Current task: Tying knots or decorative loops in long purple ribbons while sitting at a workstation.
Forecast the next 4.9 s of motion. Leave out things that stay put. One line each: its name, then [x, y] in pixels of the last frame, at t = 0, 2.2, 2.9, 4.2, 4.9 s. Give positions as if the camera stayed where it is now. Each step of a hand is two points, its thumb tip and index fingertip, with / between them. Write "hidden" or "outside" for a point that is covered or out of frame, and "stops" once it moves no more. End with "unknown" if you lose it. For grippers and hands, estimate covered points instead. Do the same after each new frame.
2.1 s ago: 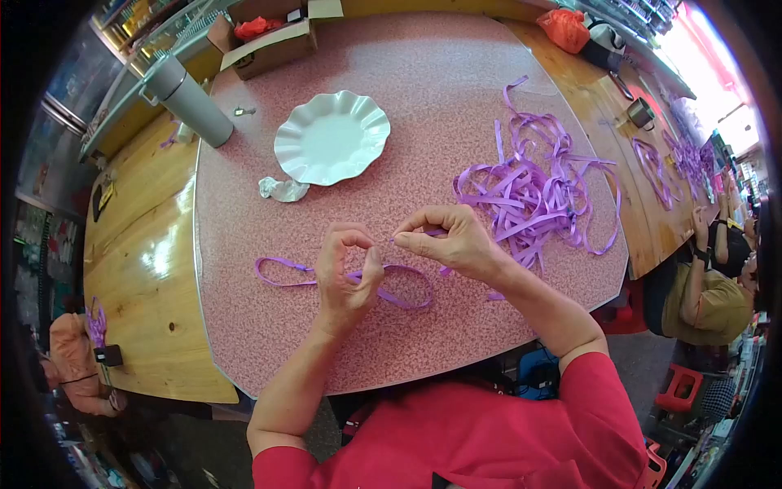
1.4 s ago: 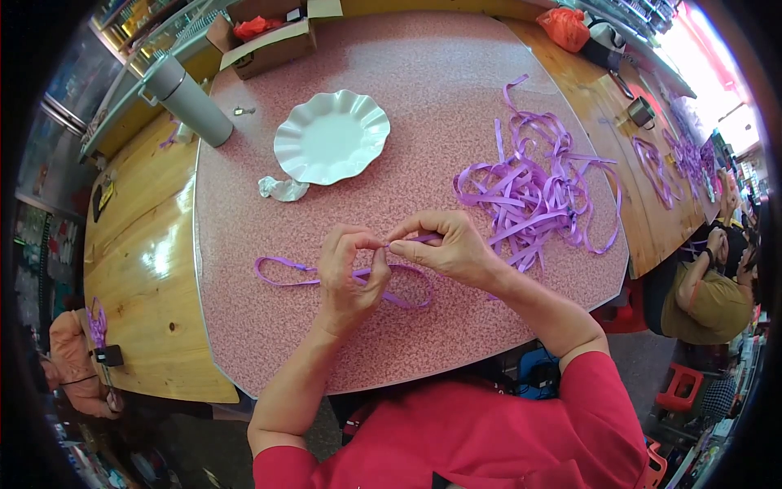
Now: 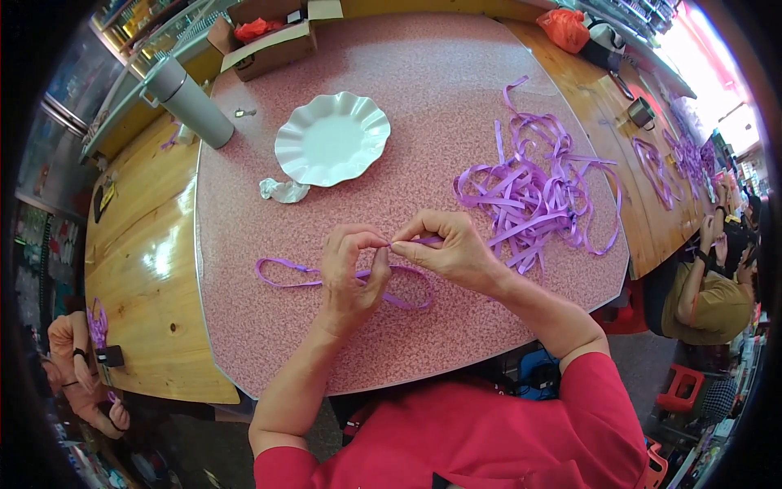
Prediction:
purple ribbon: [418, 241] [433, 260] [454, 264] [441, 253] [444, 249]
left hand: [382, 252]/[378, 243] [310, 292]/[304, 306] [303, 312]/[299, 321] [247, 312]/[252, 324] [327, 311]/[310, 268]
right hand: [399, 247]/[399, 242] [422, 236]/[417, 221] [497, 245]/[497, 233] [548, 209]/[547, 197] [501, 230]/[492, 222]

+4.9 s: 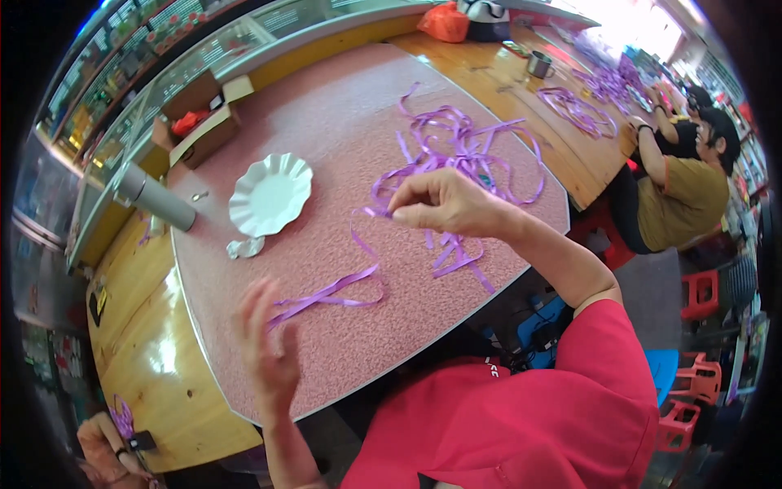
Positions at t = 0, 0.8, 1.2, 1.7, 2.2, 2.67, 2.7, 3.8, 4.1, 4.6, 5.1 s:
purple ribbon: [364, 244] [364, 300] [320, 249] [356, 259] [362, 263] [318, 320] [320, 322] [350, 266] [354, 253] [383, 261] [377, 296]
left hand: [293, 322]/[268, 290] [346, 283]/[340, 275] [213, 329]/[213, 329] [170, 342]/[179, 338] [341, 276]/[350, 282] [284, 289]/[300, 301] [290, 287]/[305, 298] [241, 357]/[246, 363] [236, 351]/[238, 357] [229, 348]/[225, 349] [381, 291]/[369, 257]
right hand: [401, 212]/[396, 210] [358, 276]/[361, 273] [427, 183]/[424, 187] [447, 187]/[447, 192] [402, 242]/[404, 237] [403, 237]/[397, 251] [390, 257]/[384, 272] [466, 168]/[459, 160] [483, 162]/[482, 150] [468, 158]/[468, 134] [380, 242]/[369, 196]

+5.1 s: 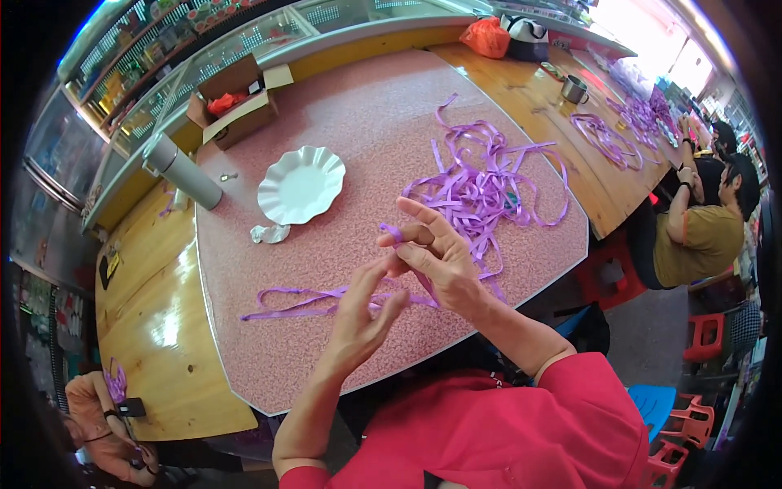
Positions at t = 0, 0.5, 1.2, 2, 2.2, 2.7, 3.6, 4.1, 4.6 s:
purple ribbon: [397, 297] [413, 301] [430, 303] [410, 298] [385, 302] [400, 294] [381, 239] [341, 252] [358, 285]
left hand: [401, 293]/[393, 259] [412, 262]/[411, 244] [416, 268]/[421, 273] [386, 273]/[396, 265] [436, 285]/[455, 266] [444, 261]/[436, 219] [285, 263]/[299, 242] [219, 287]/[223, 271] [283, 265]/[291, 241]
right hand: [407, 246]/[402, 200] [425, 241]/[409, 200] [425, 237]/[408, 219] [419, 233]/[411, 217] [423, 241]/[417, 223] [450, 242]/[449, 227] [564, 195]/[558, 187] [574, 188]/[570, 182] [501, 196]/[495, 185]

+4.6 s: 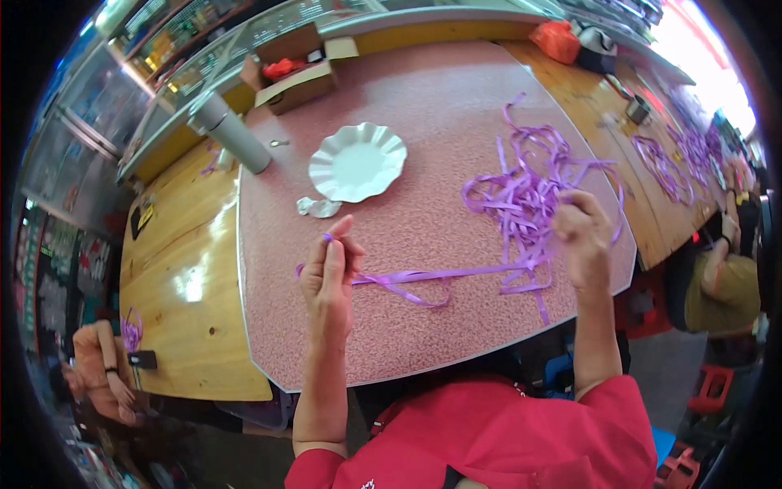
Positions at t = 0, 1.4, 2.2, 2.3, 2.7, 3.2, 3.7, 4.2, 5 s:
purple ribbon: [409, 276] [432, 272] [428, 269] [428, 270] [426, 271] [428, 272] [427, 273] [425, 271] [433, 270]
left hand: [334, 243]/[345, 219] [405, 248]/[405, 240] [412, 263]/[408, 251] [412, 263]/[408, 252] [413, 266]/[407, 255] [415, 268]/[410, 262] [416, 270]/[410, 264] [419, 267]/[412, 258] [424, 266]/[420, 260]
right hand: [567, 210]/[563, 197] [431, 242]/[419, 228] [428, 260]/[419, 251] [428, 260]/[418, 251] [427, 262]/[417, 252] [428, 263]/[422, 255] [427, 266]/[421, 263] [430, 256]/[421, 253] [431, 258]/[426, 250]

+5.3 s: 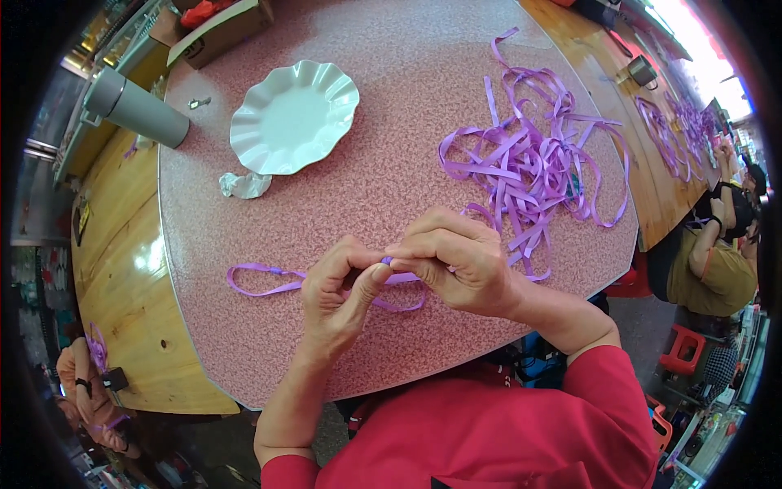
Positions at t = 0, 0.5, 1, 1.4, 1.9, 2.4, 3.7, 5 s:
purple ribbon: [403, 278] [404, 281] [404, 278] [409, 281] [406, 282] [404, 282] [413, 287] [304, 282]
right hand: [399, 263]/[396, 250] [400, 266]/[392, 250] [402, 268]/[393, 252] [398, 258]/[391, 245] [399, 261]/[392, 243] [397, 266]/[390, 249] [392, 273]/[384, 260] [506, 173]/[507, 156]

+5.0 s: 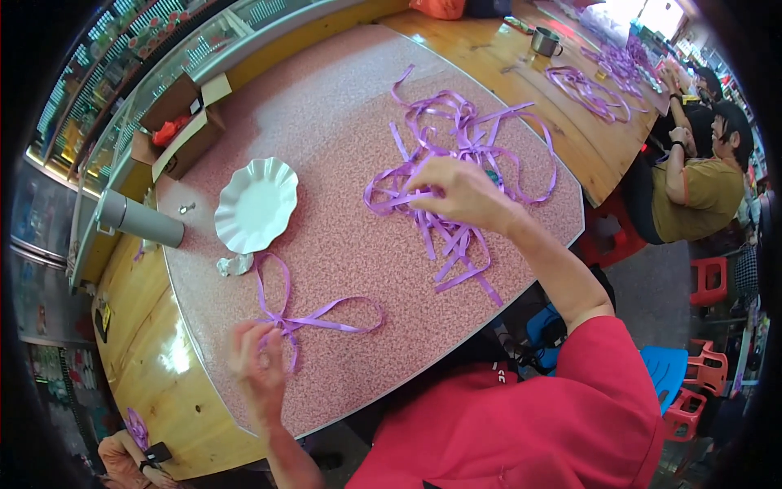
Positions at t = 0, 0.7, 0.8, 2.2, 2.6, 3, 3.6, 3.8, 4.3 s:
purple ribbon: [409, 199] [410, 103] [413, 93] [372, 225] [328, 265] [374, 241] [349, 241] [352, 247] [357, 249]
left hand: [275, 333]/[266, 329] [361, 300]/[356, 295] [362, 295]/[357, 290] [342, 273]/[345, 274] [311, 266]/[312, 269] [270, 226]/[251, 210] [328, 257]/[321, 245] [321, 257]/[319, 260] [323, 268]/[330, 273]
right hand: [417, 195]/[416, 182] [415, 75]/[409, 81] [424, 49]/[413, 56] [348, 279]/[331, 256] [339, 268]/[333, 259] [343, 220]/[345, 216] [339, 249]/[336, 240] [338, 257]/[330, 247] [343, 264]/[338, 256]

